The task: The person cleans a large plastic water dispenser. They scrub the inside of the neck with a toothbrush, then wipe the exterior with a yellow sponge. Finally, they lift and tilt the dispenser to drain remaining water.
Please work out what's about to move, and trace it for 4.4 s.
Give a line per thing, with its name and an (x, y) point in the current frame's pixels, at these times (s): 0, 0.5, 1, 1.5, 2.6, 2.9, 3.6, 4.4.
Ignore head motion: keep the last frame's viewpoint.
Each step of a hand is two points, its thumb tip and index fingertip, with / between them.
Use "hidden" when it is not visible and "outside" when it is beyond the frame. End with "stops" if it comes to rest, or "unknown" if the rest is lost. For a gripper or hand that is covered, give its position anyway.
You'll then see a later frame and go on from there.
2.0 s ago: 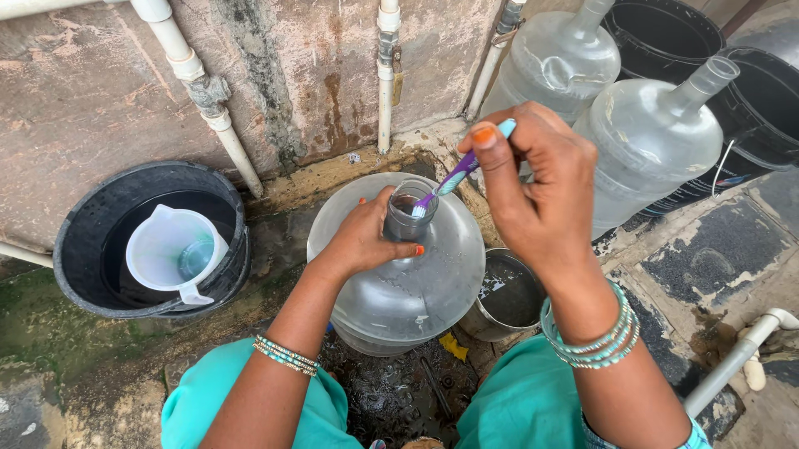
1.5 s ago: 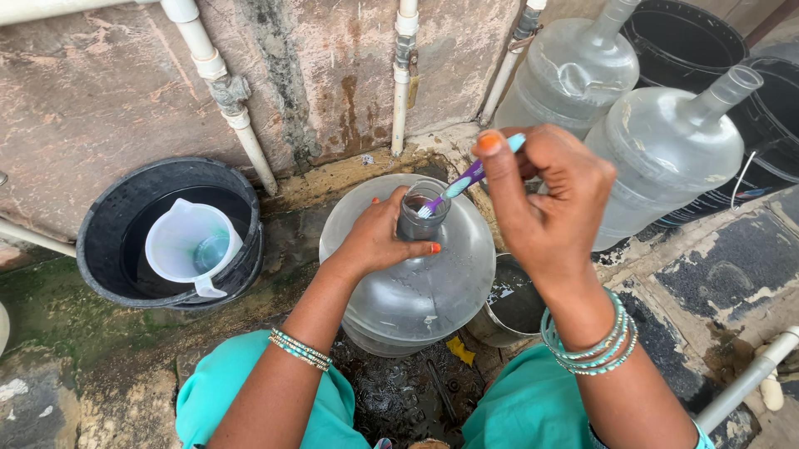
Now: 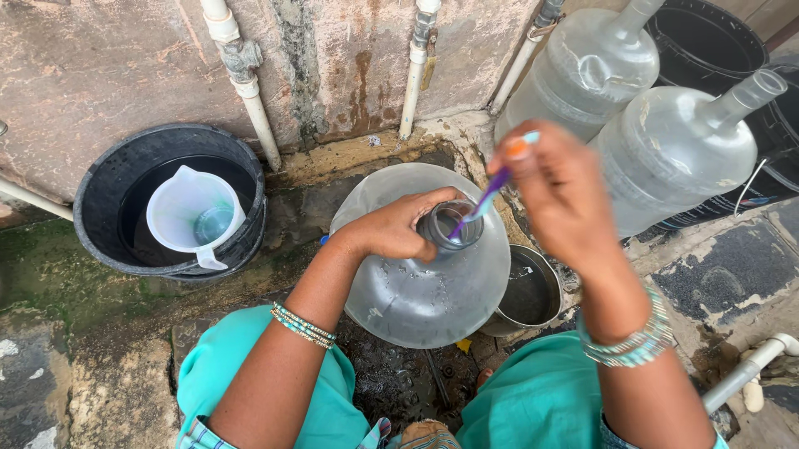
large clear plastic water dispenser jug: (419, 258) (419, 257) (421, 257) (421, 256) (421, 256) (404, 252) (419, 221) (409, 233)
purple and teal toothbrush: (492, 187) (475, 201) (458, 208) (464, 212) (601, 171) (542, 246) (492, 280) (492, 280)
yellow sponge: (464, 345) (464, 345) (464, 345) (464, 345) (464, 345) (464, 345) (466, 328) (530, 278)
left hand: (428, 257)/(464, 212) (423, 254)/(463, 210) (425, 254)/(462, 211) (431, 263)/(464, 217) (459, 264)/(477, 207) (450, 229)/(455, 182) (455, 207)/(456, 164) (442, 205)/(443, 163)
right hand: (515, 145)/(500, 168) (500, 159)/(489, 183) (472, 167)/(470, 192) (471, 170)/(470, 198) (677, 172)/(649, 167) (548, 226)/(549, 224) (467, 329)/(472, 314) (535, 288)/(529, 278)

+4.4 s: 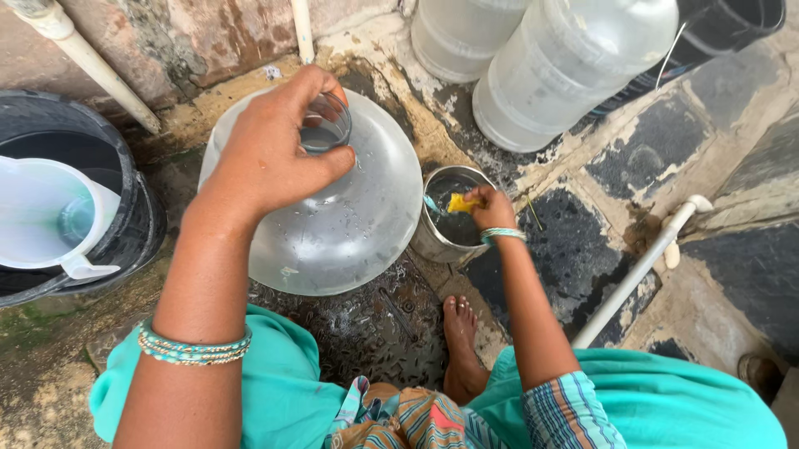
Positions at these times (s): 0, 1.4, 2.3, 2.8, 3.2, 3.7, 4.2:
large clear plastic water dispenser jug: (318, 193) (292, 221) (207, 209) (205, 263) (172, 237) (191, 219) (197, 207)
yellow sponge: (462, 202) (444, 176) (159, 291) (131, 291) (100, 290) (184, 146) (176, 123)
left hand: (347, 154)/(336, 105) (307, 159)/(280, 105) (181, 120)/(161, 100) (204, 185)/(186, 161) (125, 130)/(114, 113) (113, 91)/(100, 82) (128, 87)/(113, 79)
right hand: (471, 207)/(464, 198) (447, 179)/(439, 147) (207, 388)/(190, 286) (231, 116)/(225, 105) (236, 309)/(195, 266) (327, 179)/(300, 123) (319, 139)/(288, 102)

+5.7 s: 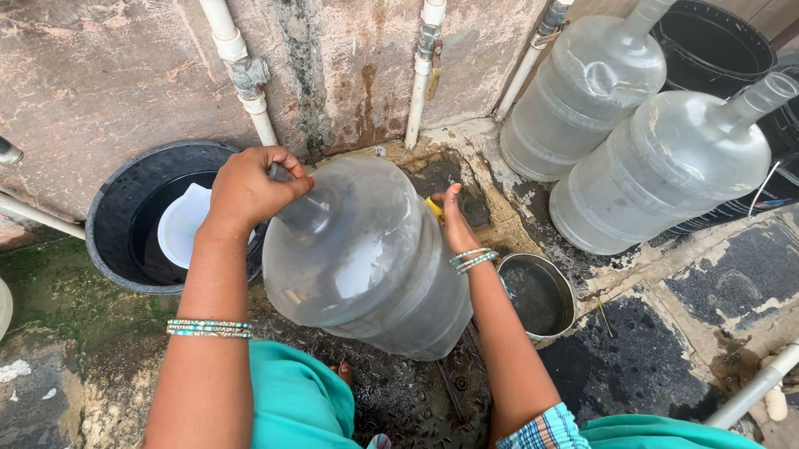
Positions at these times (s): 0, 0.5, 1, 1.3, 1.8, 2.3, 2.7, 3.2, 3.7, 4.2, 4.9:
large clear plastic water dispenser jug: (368, 257) (368, 251) (368, 249) (366, 248) (367, 242) (362, 236) (361, 237) (364, 229) (364, 227) (359, 229) (354, 234)
yellow sponge: (434, 207) (418, 196) (399, 195) (470, 259) (444, 243) (397, 231) (468, 258) (471, 257) (380, 252) (471, 280) (404, 238)
left hand: (309, 187)/(294, 180) (301, 187)/(292, 178) (300, 183)/(289, 176) (293, 181)/(280, 175) (288, 183)/(275, 174) (283, 179)/(268, 172) (280, 178)/(264, 172) (282, 172)/(270, 168) (279, 165)/(268, 162) (272, 163)/(260, 162) (277, 173)/(236, 146)
right hand: (458, 179)/(430, 189) (451, 199)/(418, 186) (439, 235)/(407, 195) (491, 256)/(474, 250) (434, 265)/(454, 237) (396, 296)/(395, 237) (479, 260)/(473, 251) (471, 259)/(478, 254) (371, 317)/(384, 257) (509, 282)/(468, 272) (391, 284)/(414, 242)

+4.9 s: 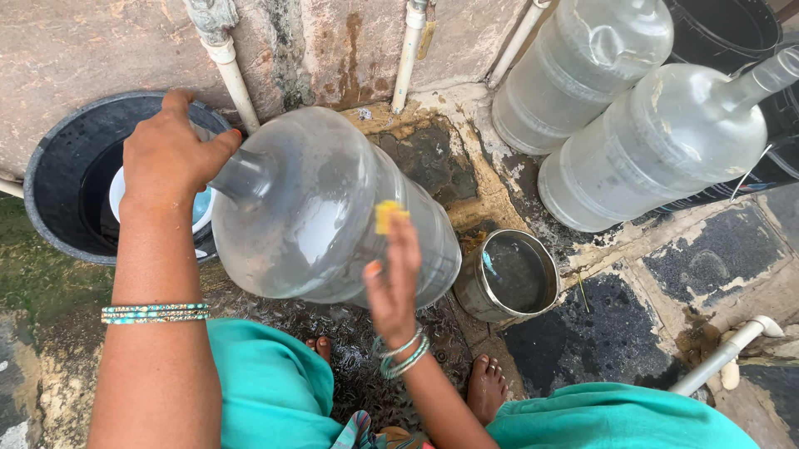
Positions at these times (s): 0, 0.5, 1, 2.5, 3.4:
yellow sponge: (390, 217) (443, 221) (440, 230) hidden (390, 226)
left hand: (240, 135)/(189, 100) (224, 131)/(208, 120) (230, 122)/(213, 117) (206, 120)/(192, 105) (252, 147)/(197, 117)
right hand: (374, 268)/(400, 221) (432, 228)/(450, 215) (428, 244)/(446, 217) (478, 257)/(448, 265) (382, 263)/(388, 232)

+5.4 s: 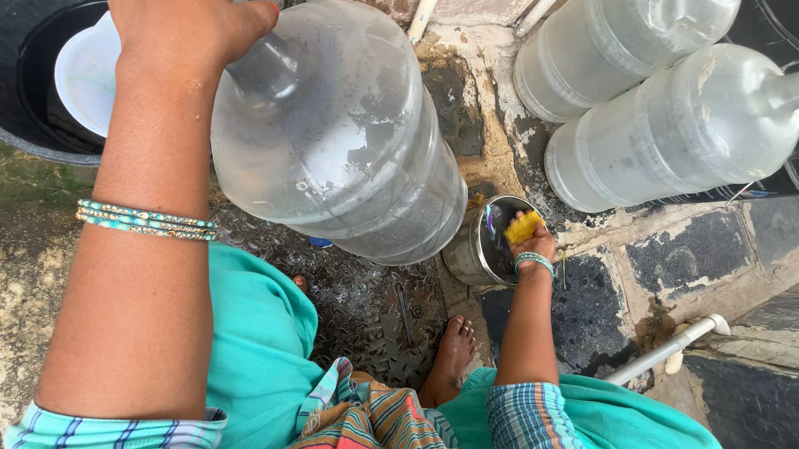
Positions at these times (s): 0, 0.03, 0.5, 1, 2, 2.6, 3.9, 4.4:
yellow sponge: (523, 227) (523, 225) (536, 206) (512, 205) (390, 122) (402, 75) (434, 94) (415, 158)
right hand: (542, 213)/(527, 201) (546, 212)/(529, 199) (551, 196)/(546, 183) (515, 193)/(506, 191) (390, 177)/(404, 122) (371, 104)/(383, 46) (480, 100)/(441, 65) (397, 213)/(427, 153)

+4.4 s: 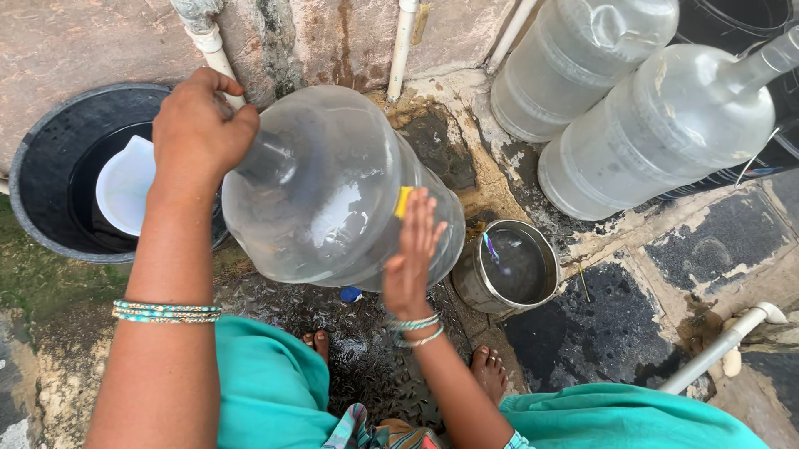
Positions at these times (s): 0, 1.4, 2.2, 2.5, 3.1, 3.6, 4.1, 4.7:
large clear plastic water dispenser jug: (342, 191) (333, 205) (335, 202) (338, 201) (338, 199) (335, 201) (341, 192) (339, 194)
yellow sponge: (406, 202) hidden (463, 241) (363, 208) (388, 228) (390, 235) (392, 242) (431, 180)
left hand: (250, 114)/(231, 95) (229, 106)/(159, 72) (229, 119)/(224, 95) (234, 120)/(233, 100) (233, 124)/(229, 104) (234, 127)/(234, 110) (236, 120)/(233, 102) (256, 128)/(246, 110)
right hand: (397, 255)/(417, 195) (470, 237)/(447, 240) (459, 230)/(469, 223) (362, 283)/(375, 220) (378, 280)/(397, 233) (484, 251)/(443, 253) (384, 299)/(400, 250) (442, 218)/(437, 177)

